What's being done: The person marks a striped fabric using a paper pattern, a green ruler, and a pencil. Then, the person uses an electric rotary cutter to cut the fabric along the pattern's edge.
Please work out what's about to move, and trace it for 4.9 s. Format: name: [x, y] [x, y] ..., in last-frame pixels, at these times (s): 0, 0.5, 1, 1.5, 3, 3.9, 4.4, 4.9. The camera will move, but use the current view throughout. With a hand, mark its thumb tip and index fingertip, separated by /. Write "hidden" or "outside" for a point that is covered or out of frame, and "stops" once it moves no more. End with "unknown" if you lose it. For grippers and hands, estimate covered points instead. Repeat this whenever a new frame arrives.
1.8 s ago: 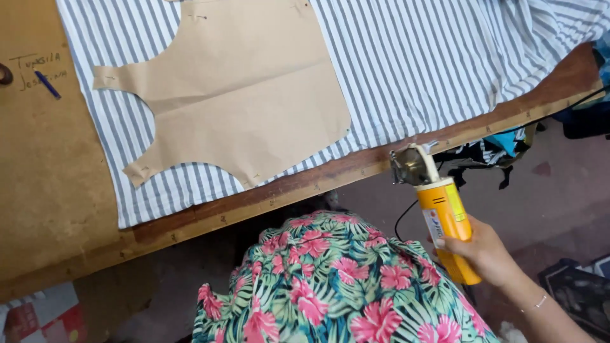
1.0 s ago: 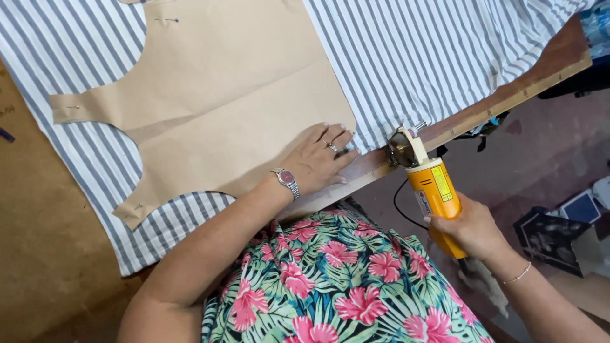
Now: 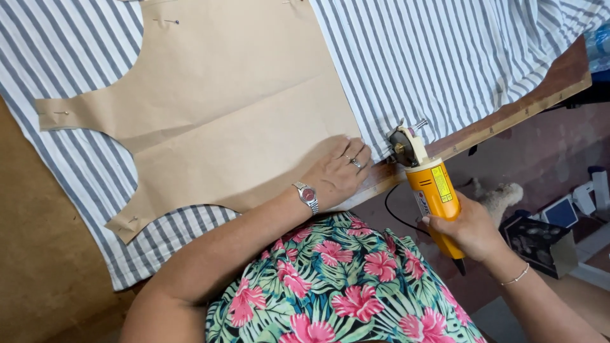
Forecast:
yellow electric rotary cutter: [431, 193] [425, 176] [414, 147] [399, 105] [402, 109] [534, 166] [600, 122] outside
left hand: [358, 166]/[370, 158] [373, 164]/[366, 164] [374, 163]/[365, 168] [375, 163]/[366, 168] [380, 170]/[371, 172] [376, 164]/[376, 148] [382, 153]/[378, 149] [515, 209]/[507, 200]
right hand: [426, 217]/[438, 207] [416, 202]/[434, 193] [406, 172]/[425, 165] [392, 133]/[409, 126] [397, 140]/[416, 129] [544, 191]/[513, 177] unknown

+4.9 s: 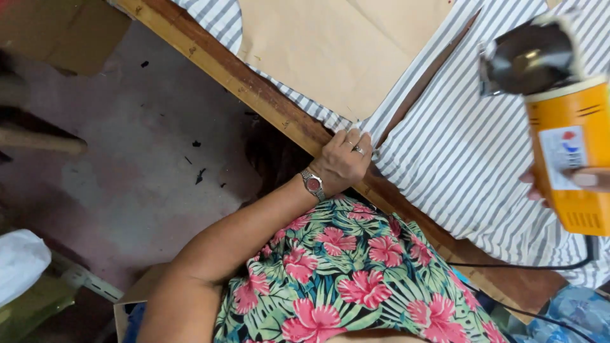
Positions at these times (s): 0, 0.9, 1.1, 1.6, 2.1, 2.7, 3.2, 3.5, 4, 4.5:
yellow electric rotary cutter: [564, 129] [470, 235] [469, 235] [463, 225] [454, 211] [436, 185] [423, 166] [414, 155] [402, 141] [390, 127]
striped fabric offcut: hidden hidden hidden hidden hidden [385, 179] [378, 164] [374, 158] [370, 147] [365, 137]
left hand: [364, 139]/[367, 136] [396, 182]/[393, 192] [392, 185]/[392, 187] [390, 186]/[387, 189] [383, 196]/[383, 190] [381, 198]/[374, 201] [381, 200]/[373, 202] [381, 201]/[380, 199] [379, 202]/[383, 194] [384, 210]/[378, 199]
right hand: [558, 188]/[526, 175] [477, 273]/[476, 254] [474, 272]/[474, 252] [467, 260]/[470, 238] [454, 246]/[456, 215] [434, 220]/[438, 190] [421, 204]/[425, 168] [414, 195]/[418, 156] [397, 178]/[405, 146] [389, 167]/[394, 138]

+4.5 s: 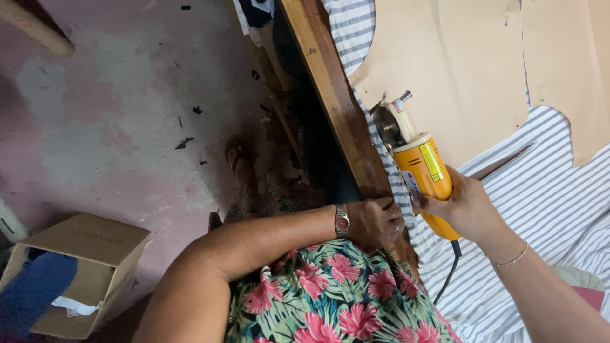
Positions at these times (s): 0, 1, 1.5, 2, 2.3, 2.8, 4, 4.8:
yellow electric rotary cutter: [420, 170] [406, 140] [400, 127] [395, 125] [376, 145] [289, 105] [286, 108] [287, 101]
striped fabric offcut: [392, 173] [384, 157] [382, 152] [378, 163] [244, 91] outside [216, 10] [216, 18]
left hand: [402, 238]/[395, 228] [404, 227]/[396, 216] [393, 247]/[387, 235] [366, 222]/[371, 219] [202, 62]/[209, 59] outside [245, 29]/[243, 31] [246, 36]/[245, 40]
right hand: [418, 202]/[420, 178] [397, 173]/[410, 154] [396, 156]/[403, 134] [384, 158]/[399, 138] [364, 168]/[382, 159] [275, 116]/[291, 123] [265, 123]/[286, 129] [266, 115]/[287, 121]

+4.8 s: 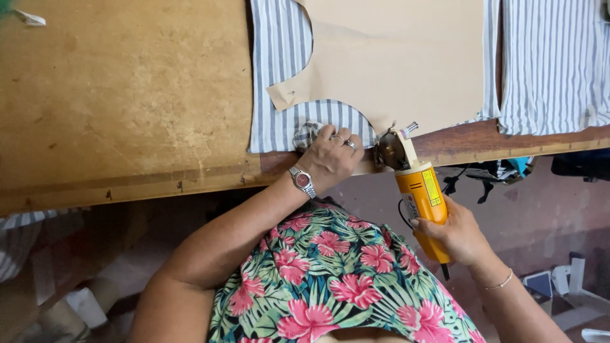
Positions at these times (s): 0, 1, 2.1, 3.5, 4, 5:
yellow electric rotary cutter: [418, 194] [414, 192] [409, 189] [353, 259] [291, 313] outside
striped fabric offcut: [309, 133] [311, 139] [314, 148] [261, 229] [201, 294] [150, 333]
left hand: [355, 145]/[352, 149] [352, 160]/[354, 159] [351, 176]/[353, 173] [295, 265]/[293, 266] [230, 328]/[230, 328] outside
right hand: [412, 224]/[424, 213] [403, 224]/[417, 212] [397, 221]/[409, 205] [340, 297]/[356, 270] outside/[297, 321] outside

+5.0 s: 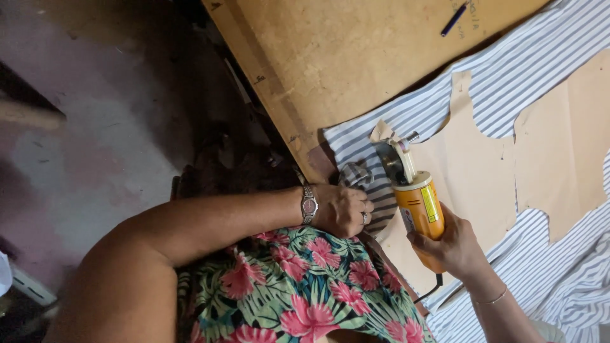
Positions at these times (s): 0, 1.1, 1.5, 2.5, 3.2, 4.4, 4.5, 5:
yellow electric rotary cutter: [416, 202] [465, 164] [472, 131] [458, 110] [454, 117] [458, 117] [457, 115] [456, 107]
striped fabric offcut: [356, 171] [378, 61] [375, 43] stops
left hand: [370, 219]/[353, 224] [384, 74]/[375, 77] [422, 61]/[430, 53] [427, 44]/[428, 55] [422, 52]/[425, 60] [407, 112]/[400, 111] [408, 100]/[404, 102] [414, 71]/[415, 79]
right hand: [399, 235]/[412, 217] [467, 192]/[461, 173] [477, 146]/[470, 142] [457, 116]/[457, 123] [453, 125]/[454, 130] [455, 124]/[457, 134] [453, 121]/[455, 131] [452, 116]/[455, 123]

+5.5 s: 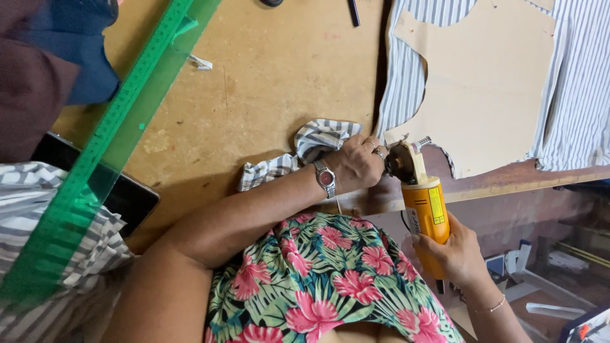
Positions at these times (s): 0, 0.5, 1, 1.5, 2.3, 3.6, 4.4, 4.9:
yellow electric rotary cutter: [423, 209] [420, 198] [417, 178] [416, 148] [416, 112] [417, 90] [421, 68] [429, 42]
left hand: [368, 151]/[367, 165] [371, 145]/[364, 167] [372, 156]/[370, 167] [370, 159]/[369, 169] [363, 168]/[361, 173] [371, 164]/[365, 165] [365, 174]/[366, 172] [363, 186]/[360, 180]
right hand: [417, 235]/[424, 225] [412, 227]/[419, 214] [399, 207]/[412, 196] [396, 171]/[405, 168] [398, 133]/[408, 133] [397, 106]/[404, 114] [405, 83]/[408, 90] [414, 62]/[420, 65]

